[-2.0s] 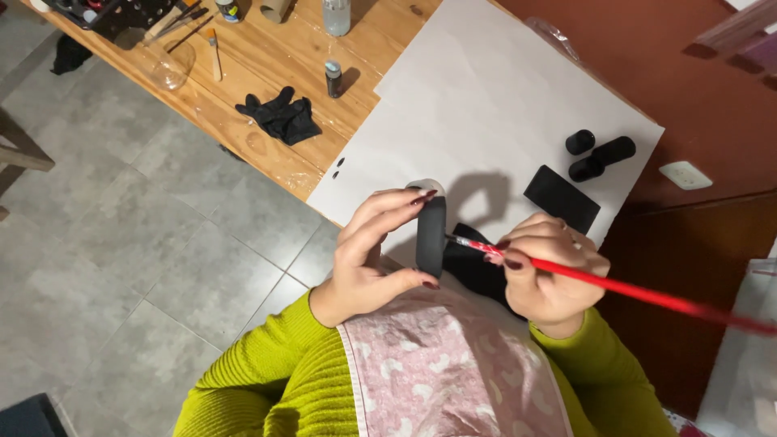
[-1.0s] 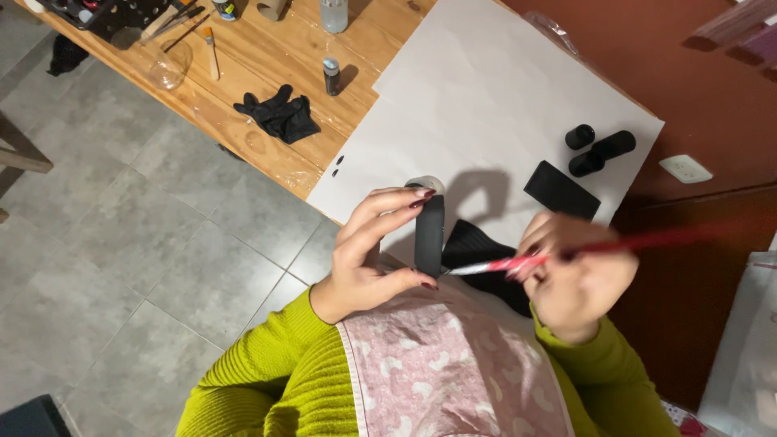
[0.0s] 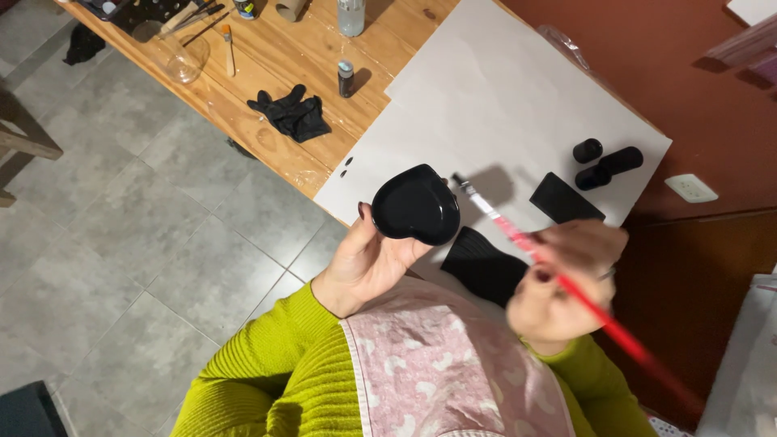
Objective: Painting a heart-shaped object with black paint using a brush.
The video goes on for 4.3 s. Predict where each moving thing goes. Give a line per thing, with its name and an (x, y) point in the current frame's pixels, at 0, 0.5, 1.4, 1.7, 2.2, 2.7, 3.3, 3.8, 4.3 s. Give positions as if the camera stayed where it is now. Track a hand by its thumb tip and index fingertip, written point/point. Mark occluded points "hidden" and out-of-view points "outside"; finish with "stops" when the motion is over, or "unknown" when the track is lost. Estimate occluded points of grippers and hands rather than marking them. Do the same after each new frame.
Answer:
black heart-shaped dish: (416, 206) (422, 199) (414, 206) (413, 214) (416, 220) (424, 226) (428, 231) (419, 208) (419, 201)
long red paintbrush: (561, 279) (478, 289) (485, 314) (478, 316) (514, 297) (538, 290) (568, 269) (519, 313) (480, 308)
left hand: (363, 199)/(424, 182) (373, 214)/(416, 178) (360, 200)/(427, 178) (356, 199)/(432, 181) (359, 197)/(440, 190) (371, 195)/(449, 192) (378, 203)/(448, 201) (368, 193)/(434, 184) (368, 199)/(422, 185)
right hand: (548, 272)/(538, 268) (451, 250)/(454, 239) (451, 283)/(448, 276) (443, 282)/(440, 275) (477, 291)/(475, 273) (487, 274)/(478, 259) (510, 257)/(497, 253) (501, 297)/(501, 278) (444, 272)/(443, 257)

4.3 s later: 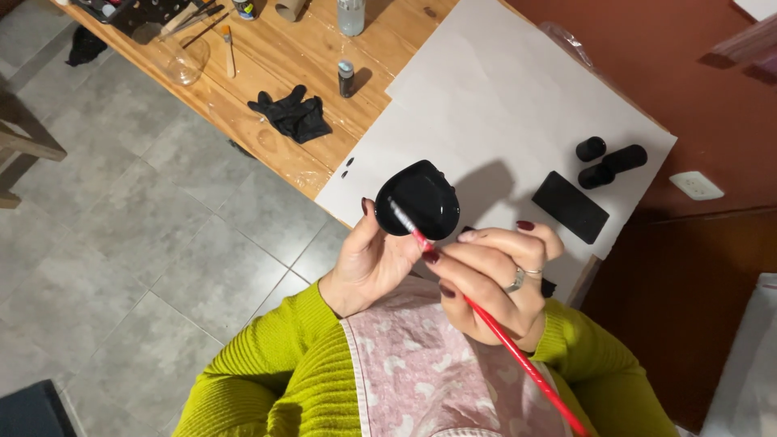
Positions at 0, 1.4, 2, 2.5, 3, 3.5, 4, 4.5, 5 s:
black heart-shaped dish: (418, 202) (418, 230) (425, 236) (426, 238) (425, 226) (427, 228) (425, 225) (428, 215) (429, 209)
long red paintbrush: (478, 310) (545, 282) (567, 252) (571, 234) (560, 328) (549, 312) (564, 310) (556, 318) (536, 322)
left hand: (367, 200)/(421, 186) (365, 199)/(442, 193) (376, 205)/(446, 203) (378, 208)/(447, 204) (376, 203)/(442, 194) (380, 205)/(439, 198) (377, 206)/(438, 192) (389, 224)/(430, 181) (399, 221)/(422, 175)
right hand: (442, 273)/(441, 258) (503, 257)/(488, 249) (507, 254)/(493, 254) (533, 232)/(510, 243) (498, 296)/(482, 284) (499, 279)/(485, 262) (514, 288)/(499, 274) (507, 288)/(495, 274) (502, 277)/(491, 273)

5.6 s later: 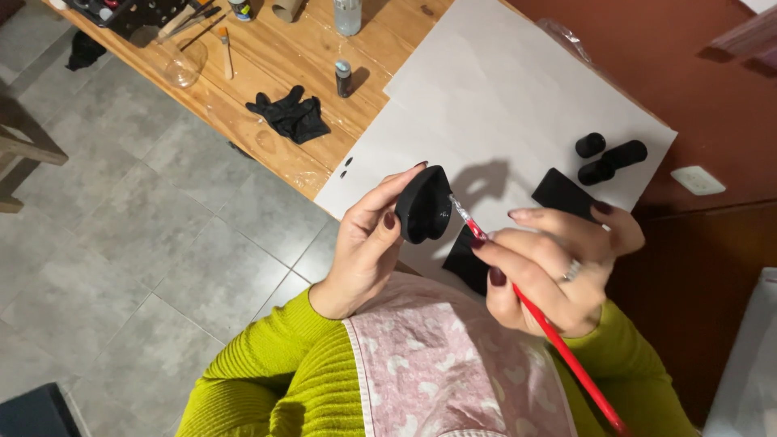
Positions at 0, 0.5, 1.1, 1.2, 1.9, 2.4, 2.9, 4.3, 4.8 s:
black heart-shaped dish: (425, 205) (429, 215) (409, 179) (408, 179) (429, 195) (406, 170) stops
long red paintbrush: (527, 303) (563, 304) (496, 197) (491, 197) (510, 201) (578, 250) (486, 289) (497, 287) (513, 291)
left hand: (396, 218)/(419, 173) (409, 246)/(421, 180) (363, 171)/(416, 161) (361, 173)/(410, 163) (381, 217)/(429, 179) (367, 180)/(409, 166) (365, 176)/(402, 168) stops
right hand: (500, 268)/(491, 256) (507, 268)/(497, 260) (434, 229)/(480, 168) (426, 226)/(476, 167) (454, 222)/(496, 174) (574, 248)/(577, 225) (468, 260)/(469, 242) (474, 247)/(473, 235) (490, 253)/(486, 240)

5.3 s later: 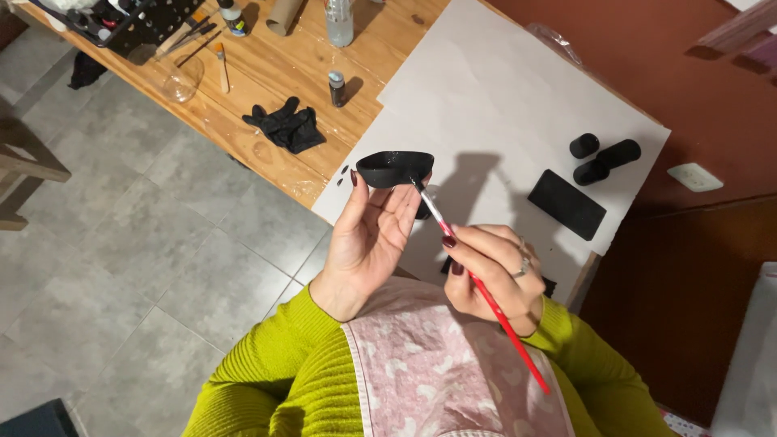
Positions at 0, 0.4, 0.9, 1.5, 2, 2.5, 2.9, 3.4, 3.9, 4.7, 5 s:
long red paintbrush: (475, 279) (472, 284) (473, 280) (480, 280) (495, 284) (567, 230) (566, 230) (585, 213) (577, 226) (576, 210) (574, 199)
left hand: (356, 177)/(400, 166) (356, 175)/(401, 162) (358, 175)/(400, 164) (356, 176)/(403, 166) (352, 173)/(408, 162) (350, 175)/(416, 174) (353, 175)/(420, 174) (350, 175)/(411, 168) (349, 183)/(398, 168) (351, 193)/(390, 168) (350, 189)/(401, 165)
right hand: (458, 250)/(456, 239) (452, 253)/(448, 239) (454, 248)/(449, 234) (461, 247)/(459, 234) (469, 255)/(468, 242) (498, 214)/(497, 208) (496, 216)/(495, 209) (531, 196)/(518, 193) (517, 214)/(507, 206) (538, 199)/(526, 190) (538, 184)/(527, 179)

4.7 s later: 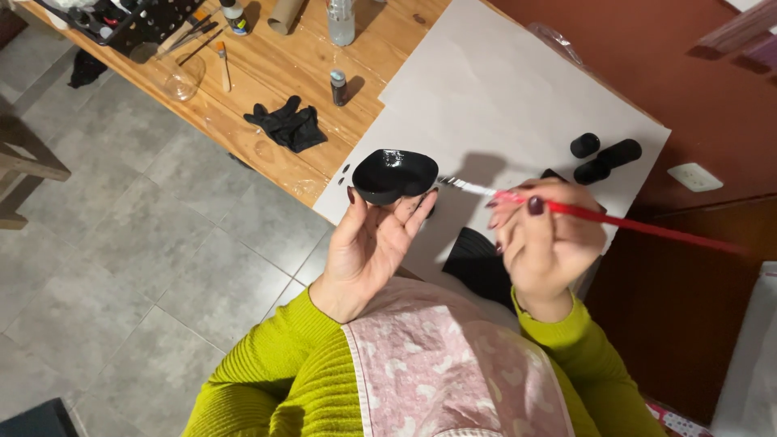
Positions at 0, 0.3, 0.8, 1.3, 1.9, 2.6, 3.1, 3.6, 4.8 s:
black heart-shaped dish: (395, 176) (395, 178) (392, 173) (392, 173) (390, 170) (319, 195) (368, 184) (403, 150) (408, 161)
long red paintbrush: (575, 211) (573, 200) (512, 286) (503, 297) (517, 312) (451, 201) (531, 208) (508, 296) (497, 287)
left hand: (351, 194)/(391, 170) (351, 190)/(401, 166) (364, 202)/(385, 160) (364, 203)/(385, 161) (360, 198)/(384, 157) (299, 203)/(317, 192) (344, 191)/(365, 183) (392, 173)/(397, 143) (386, 182)/(400, 158)
right hand: (537, 201)/(525, 191) (538, 185)/(526, 180) (467, 242)/(475, 230) (458, 266)/(470, 252) (461, 271)/(466, 266) (436, 202)/(437, 199) (501, 204)/(502, 198) (489, 263)/(493, 260) (481, 257)/(484, 249)

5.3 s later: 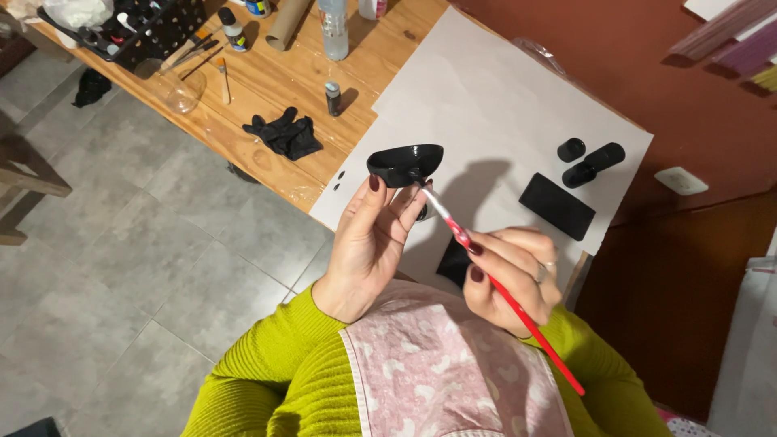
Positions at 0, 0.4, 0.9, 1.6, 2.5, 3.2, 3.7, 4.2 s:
long red paintbrush: (493, 280) (499, 287) (504, 275) (508, 283) (499, 295) (497, 305) (503, 297) (590, 278)
left hand: (374, 181)/(400, 160) (370, 180)/(409, 164) (370, 180)/(408, 164) (369, 180)/(409, 166) (377, 190)/(394, 165) (386, 192)/(382, 161) (385, 191)/(386, 163) (419, 193)/(356, 146)
right hand: (476, 260)/(484, 250) (475, 262)/(480, 256) (483, 255)/(490, 248) (488, 250)/(490, 245) (472, 262)/(475, 257) (466, 271)/(471, 265) (480, 270)/(486, 264) (555, 255)/(570, 239)

